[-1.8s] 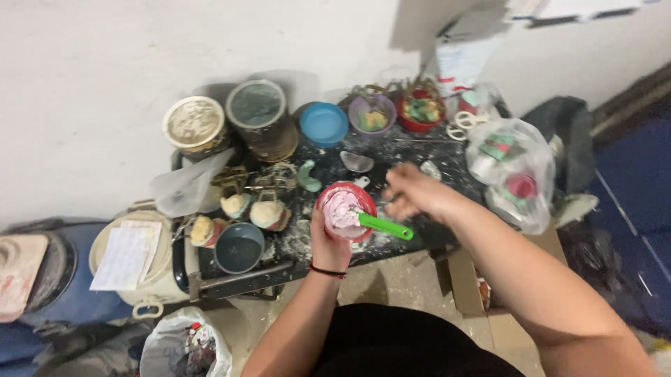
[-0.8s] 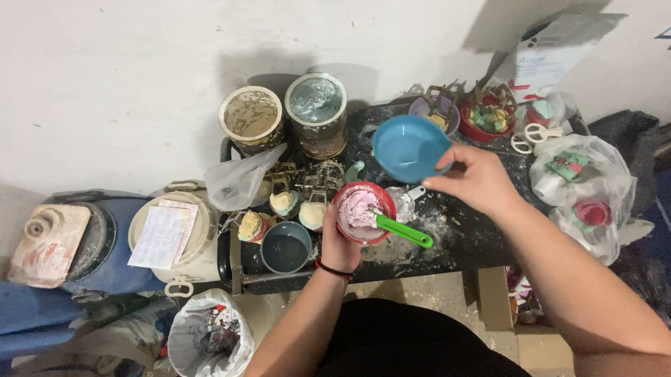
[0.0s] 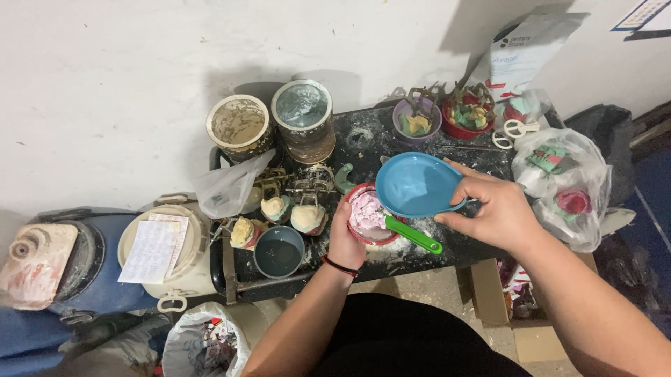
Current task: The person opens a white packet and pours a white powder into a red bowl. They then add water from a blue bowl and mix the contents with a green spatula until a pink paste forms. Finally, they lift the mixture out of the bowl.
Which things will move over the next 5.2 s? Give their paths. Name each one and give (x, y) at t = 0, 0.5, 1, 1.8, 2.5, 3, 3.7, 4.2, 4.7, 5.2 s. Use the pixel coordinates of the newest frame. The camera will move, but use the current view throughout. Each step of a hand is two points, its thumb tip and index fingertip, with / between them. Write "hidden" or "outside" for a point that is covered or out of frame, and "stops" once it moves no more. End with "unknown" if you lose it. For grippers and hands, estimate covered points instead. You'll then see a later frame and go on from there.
red mixing bowl: (372, 216) (374, 218) (374, 219) (365, 217) (344, 233) (362, 220) (462, 233) (480, 227) (471, 221) (488, 234)
light blue water bowl: (419, 184) (422, 189) (415, 181) (406, 176) (364, 125) stops
green spatula: (409, 234) (409, 234) (409, 234) (409, 234) (409, 234) (387, 227) (484, 238) (498, 234) (491, 220) (504, 215)
left hand: (348, 200)/(358, 185) (350, 203)/(360, 187) (348, 203)/(359, 187) (338, 202)/(350, 189) (302, 220)/(325, 204) (328, 209)/(343, 191) (448, 219)/(452, 195) (470, 211)/(474, 192) (463, 205)/(460, 187) (474, 238)/(477, 201)
right hand: (437, 219)/(454, 204) (444, 223)/(459, 209) (439, 213)/(454, 197) (434, 209)/(447, 194) (367, 145)/(376, 143) (384, 258)/(397, 218) (500, 243)/(512, 255) (515, 242)/(524, 254) (509, 232)/(515, 234) (532, 216)/(523, 206)

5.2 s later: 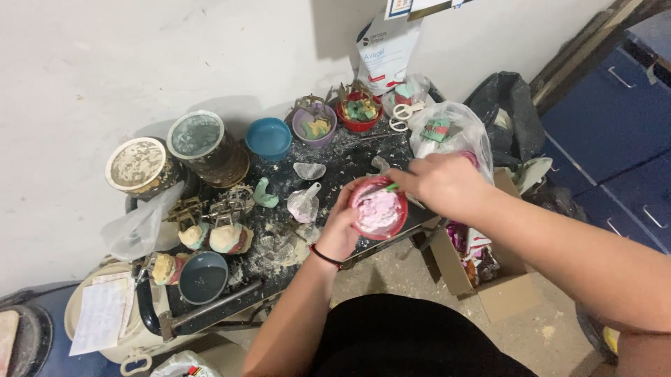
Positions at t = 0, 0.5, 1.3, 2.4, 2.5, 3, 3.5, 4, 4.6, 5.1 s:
red mixing bowl: (379, 208) (360, 207) (371, 213) (372, 210) (382, 210) (359, 208) (364, 197) (370, 205) (360, 202) (377, 198)
green spatula: (391, 188) (384, 231) (398, 227) (414, 207) (420, 202) (392, 229) (393, 196) (393, 196) (391, 201) (409, 184)
left hand: (363, 215)/(367, 182) (346, 195)/(342, 185) (351, 199)/(356, 178) (373, 223)/(359, 177) (374, 235)/(367, 183) (348, 198)/(333, 189) (339, 188)/(342, 175) (358, 194)/(356, 172) (355, 199)/(346, 171) (373, 227)/(357, 171)
right hand: (407, 183)/(399, 176) (383, 236)/(387, 241) (411, 226)/(393, 212) (413, 203)/(408, 196) (416, 192)/(409, 182) (381, 242)/(379, 237) (408, 211)/(392, 198) (416, 210)/(395, 195) (393, 210)/(394, 202) (417, 180)/(414, 170)

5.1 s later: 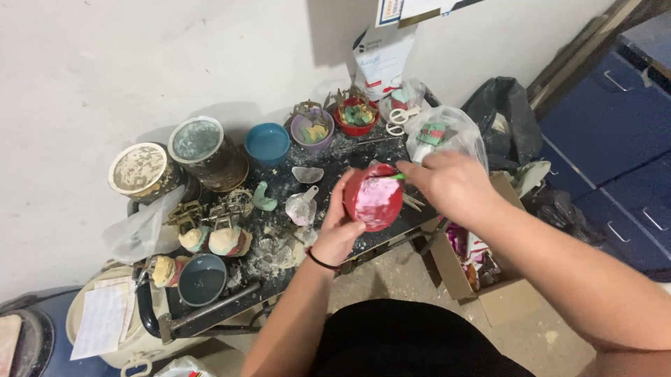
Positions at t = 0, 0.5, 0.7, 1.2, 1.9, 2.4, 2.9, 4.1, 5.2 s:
red mixing bowl: (373, 197) (356, 208) (361, 200) (363, 200) (376, 205) (379, 206) (384, 204) (373, 199) (381, 200)
green spatula: (396, 177) (379, 228) (374, 236) (370, 220) (395, 189) (406, 180) (404, 173) (381, 212) (413, 184)
left hand: (370, 225)/(354, 171) (348, 202)/(329, 190) (353, 215)/(331, 188) (359, 189)/(344, 177) (376, 200)/(370, 170) (386, 198)/(379, 174) (381, 196)/(363, 184) (362, 188)/(364, 163) (377, 217)/(368, 163)
right hand: (413, 180)/(410, 170) (380, 244)/(381, 235) (380, 237)/(377, 251) (395, 249)/(380, 225) (413, 205)/(401, 178) (416, 183)/(409, 173) (423, 169)/(415, 159) (403, 227)/(383, 208) (422, 190)/(417, 180)

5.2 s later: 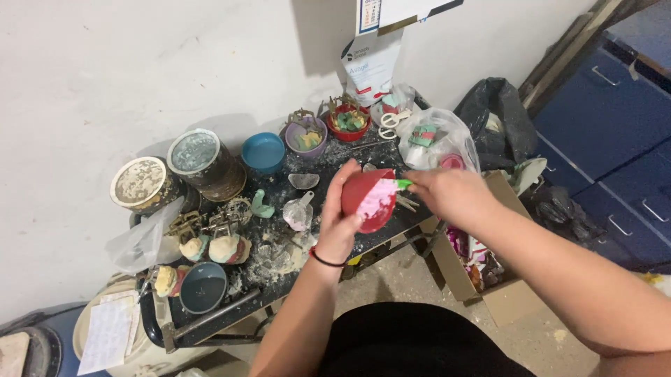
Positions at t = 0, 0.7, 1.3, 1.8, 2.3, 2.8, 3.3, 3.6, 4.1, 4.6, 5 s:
red mixing bowl: (369, 200) (355, 198) (361, 203) (368, 199) (379, 229) (372, 222) (392, 209) (396, 205) (385, 202) (384, 192) (382, 194)
green spatula: (402, 184) (368, 227) (402, 209) (397, 209) (414, 194) (406, 221) (411, 188) (416, 172) (381, 215) (378, 200) (388, 190)
left hand: (366, 216)/(356, 165) (338, 200)/(327, 180) (335, 186)/(338, 182) (351, 180)/(356, 176) (366, 194)/(385, 195) (358, 190)/(379, 193) (391, 223)/(389, 175) (393, 200)/(388, 180) (363, 188)/(378, 169) (368, 178)/(372, 160) (371, 184)/(372, 162)
right hand: (410, 189)/(406, 180) (376, 233)/(370, 238) (428, 218)/(411, 206) (411, 210)/(410, 226) (431, 196)/(425, 187) (430, 211)/(417, 208) (433, 188)/(424, 181) (442, 171)/(435, 166) (416, 239)/(403, 224) (407, 219)/(400, 213) (414, 204)/(409, 200)

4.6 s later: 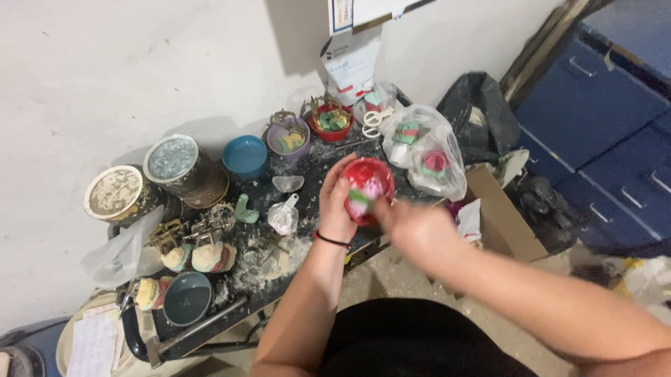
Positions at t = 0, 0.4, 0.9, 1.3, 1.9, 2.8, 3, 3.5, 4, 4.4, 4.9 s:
red mixing bowl: (367, 191) (366, 192) (370, 191) (366, 196) (343, 211) stops
green spatula: (362, 199) (371, 189) (375, 184) (390, 182) (395, 231) (441, 213) (436, 210) (408, 211) (392, 209) (400, 188) (398, 196)
perforated metal dental impression tray: (256, 260) (256, 260) (256, 260) (256, 260) (256, 260) (256, 260) (256, 260) (259, 254) (270, 227) (329, 215) (351, 206)
left hand: (350, 178)/(354, 158) (354, 183)/(354, 161) (360, 181)/(358, 160) (363, 191)/(357, 165) (322, 201)/(332, 190) (324, 234)/(332, 220) (336, 258)/(337, 255) (251, 284)/(257, 264) (297, 252)/(292, 255) (350, 223)/(345, 225) (361, 222)/(361, 219)
right hand: (391, 217)/(384, 211) (398, 202)/(393, 197) (405, 192)/(400, 186) (411, 193)/(409, 180) (406, 233)/(394, 236) (446, 221)/(444, 233) (440, 214)/(444, 231) (412, 215)/(425, 235) (400, 219)/(389, 210) (411, 202)/(400, 186) (409, 204)/(398, 183)

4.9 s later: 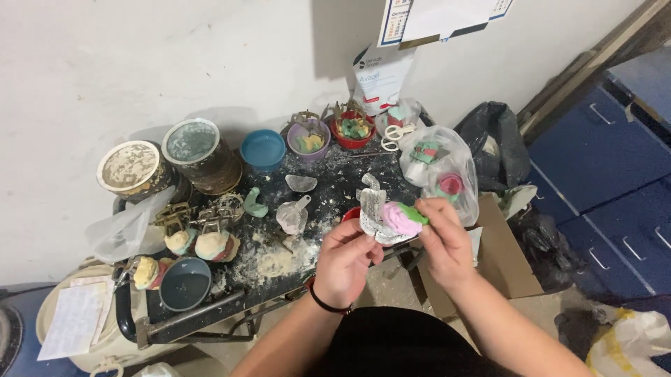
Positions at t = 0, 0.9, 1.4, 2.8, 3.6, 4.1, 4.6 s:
green spatula: (415, 216) (417, 227) (405, 223) (428, 219) (407, 219) (404, 224) (419, 210)
perforated metal dental impression tray: (381, 221) (356, 221) (363, 191) (393, 245) (375, 200) (357, 201) (382, 225)
left hand: (376, 236)/(376, 234) (357, 239)/(359, 229) (358, 210)/(359, 210) (378, 253)/(378, 246) (360, 222)/(360, 222) (344, 218)/(338, 221) (361, 233)/(361, 230)
right hand: (425, 226)/(418, 203) (431, 231)/(425, 217) (404, 243)/(405, 208) (444, 227)/(437, 213) (452, 226)/(428, 216) (450, 241)/(425, 225) (448, 222)/(433, 205)

